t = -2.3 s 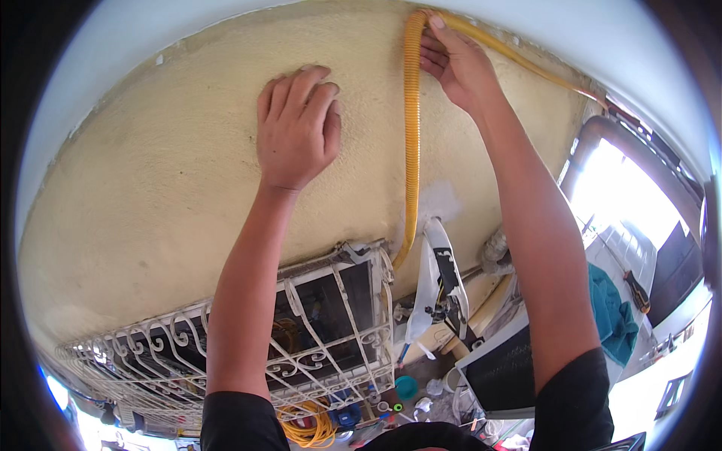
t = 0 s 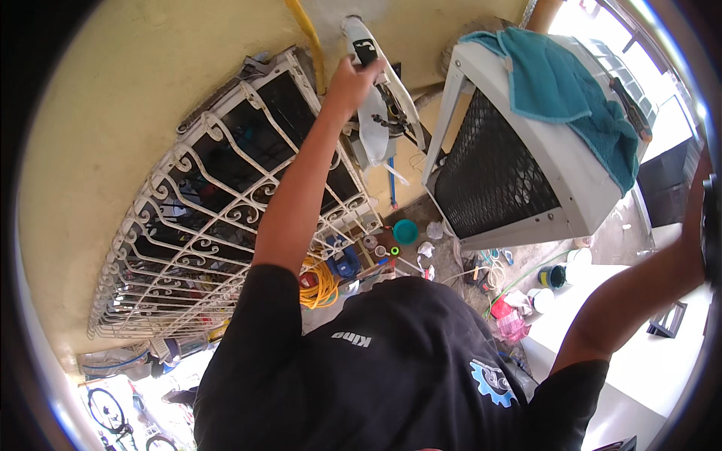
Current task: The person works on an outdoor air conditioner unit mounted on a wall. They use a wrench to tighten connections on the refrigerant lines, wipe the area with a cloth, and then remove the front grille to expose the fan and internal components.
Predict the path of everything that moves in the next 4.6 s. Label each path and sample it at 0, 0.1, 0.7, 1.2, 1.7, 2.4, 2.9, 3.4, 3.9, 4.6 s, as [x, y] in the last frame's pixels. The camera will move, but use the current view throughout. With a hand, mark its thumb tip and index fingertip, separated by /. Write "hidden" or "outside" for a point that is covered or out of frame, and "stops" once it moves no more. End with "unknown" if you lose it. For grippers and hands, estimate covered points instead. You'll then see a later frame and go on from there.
white pipe insulation with black tape: [363, 50] [371, 61] [361, 44] [364, 62] [359, 56] [349, 16] [338, 32] stops
black refrigerant pipe with flare nut: [387, 104] [387, 104] [387, 104] [387, 104] [387, 104] [387, 104] [387, 104] [393, 86] [400, 85] [396, 75]
left hand: [383, 58]/[369, 59] [382, 36]/[380, 46] [359, 31]/[366, 54] [364, 40]/[369, 53] [360, 64]/[354, 61] [344, 12]/[346, 3] [351, 42]/[344, 38] [342, 28]/[352, 27] [348, 34]/[355, 53] [352, 36]/[358, 62]

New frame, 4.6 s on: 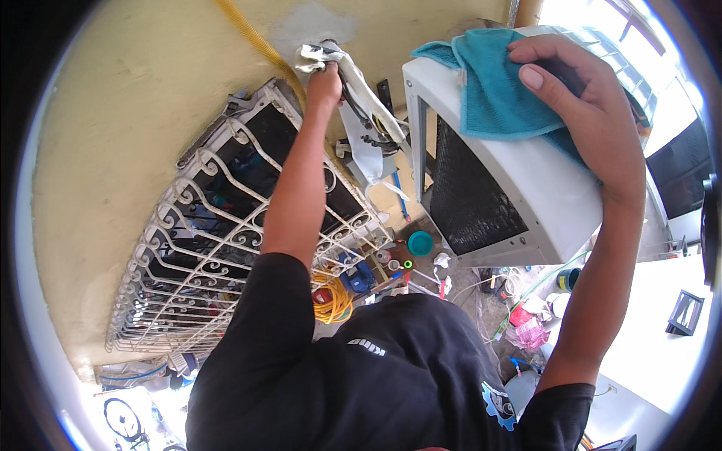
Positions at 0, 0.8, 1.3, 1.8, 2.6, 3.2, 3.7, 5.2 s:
white pipe insulation with black tape: [314, 56] [301, 33] [305, 33] [304, 35] [303, 34] [300, 35] [299, 33] [328, 63]
black refrigerant pipe with flare nut: [353, 105] [320, 78] [321, 63] [329, 77] [373, 99] [364, 115] [362, 106] [335, 66]
left hand: [333, 59]/[343, 84] [325, 61]/[343, 59] [328, 62]/[347, 61] [327, 61]/[350, 57] [324, 63]/[345, 56] [316, 64]/[341, 57] [321, 61]/[343, 55] [323, 64]/[346, 53]
right hand: [528, 79]/[523, 61] [345, 114]/[356, 101] [342, 67]/[350, 79] [352, 62]/[363, 72] [319, 70]/[327, 76] [314, 85]/[326, 77] [305, 69]/[323, 67] [326, 80]/[328, 83]

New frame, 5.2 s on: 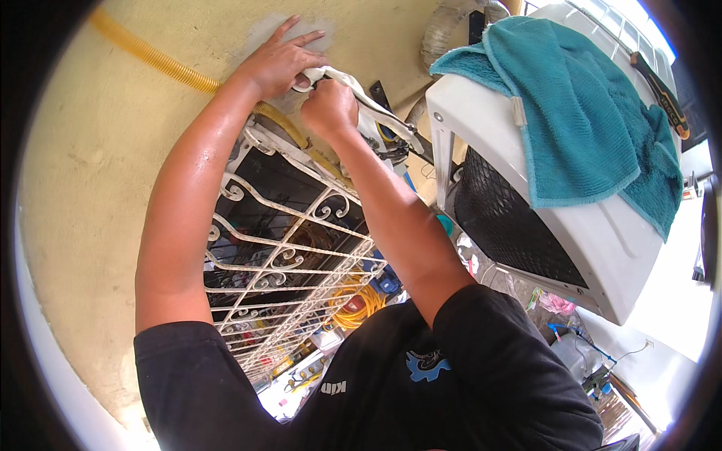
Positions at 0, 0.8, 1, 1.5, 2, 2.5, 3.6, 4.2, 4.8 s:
black refrigerant pipe with flare nut: [319, 85] [320, 93] [319, 94] [323, 92] [332, 98] [349, 112] stops
right hand: [312, 99]/[315, 100] [317, 100]/[320, 103] [319, 100]/[319, 102] [321, 103]/[322, 102] [330, 127]/[336, 109] [357, 106]/[350, 116] [367, 160]/[380, 137] [382, 156]/[389, 146] [373, 156]/[382, 143]

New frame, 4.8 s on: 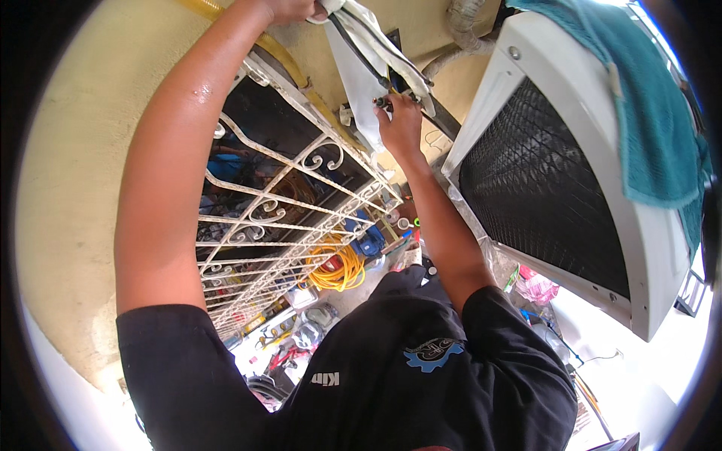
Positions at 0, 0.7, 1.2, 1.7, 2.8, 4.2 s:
white pipe insulation with black tape: [324, 9] [290, 10] [290, 10] hidden hidden hidden
black refrigerant pipe with flare nut: [358, 51] [356, 63] [366, 71] [380, 67] [385, 73] [380, 48]
left hand: [321, 11]/outside [331, 64]/[347, 57] [343, 66]/[349, 59] [352, 64]/[354, 58] [352, 67]/[350, 58] [389, 108]/[386, 102]
right hand: [378, 108]/[389, 95] [340, 75]/[353, 76] [346, 75]/[361, 76] [352, 72]/[367, 74] [367, 83]/[379, 68] unknown

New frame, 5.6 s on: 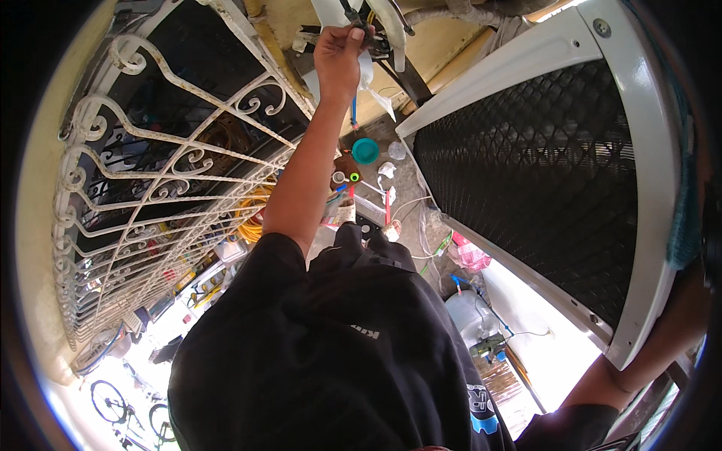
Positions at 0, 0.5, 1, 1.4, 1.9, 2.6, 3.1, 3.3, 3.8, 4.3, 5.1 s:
black refrigerant pipe with flare nut: [347, 9] [341, 8] [335, 3] outside outside [343, 5] [336, 1] stops
left hand: [360, 32]/[354, 33] [356, 31]/[350, 31] [354, 33]/[345, 31] [352, 28]/[345, 27] [356, 36]/[350, 36] [357, 29]/[350, 26] [359, 32]/[354, 21] [359, 31]/[357, 18] [352, 29]/[356, 21] [352, 30]/[371, 26] [352, 25]/[374, 35]

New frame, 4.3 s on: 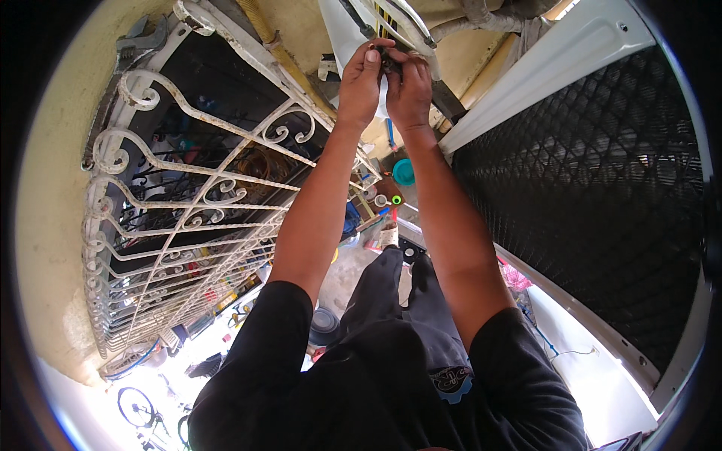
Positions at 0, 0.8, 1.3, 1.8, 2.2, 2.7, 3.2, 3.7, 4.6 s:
black refrigerant pipe with flare nut: [354, 16] [353, 16] [350, 12] [349, 13] [347, 11] outside outside [330, 2] outside
left hand: [373, 48]/[392, 42] [372, 43]/[397, 52] [373, 41]/[398, 46] [385, 50]/[394, 39] [380, 45]/[379, 32] [380, 37]/[373, 18] [384, 39]/[357, 22] [373, 43]/[345, 28] [382, 42]/[363, 31]

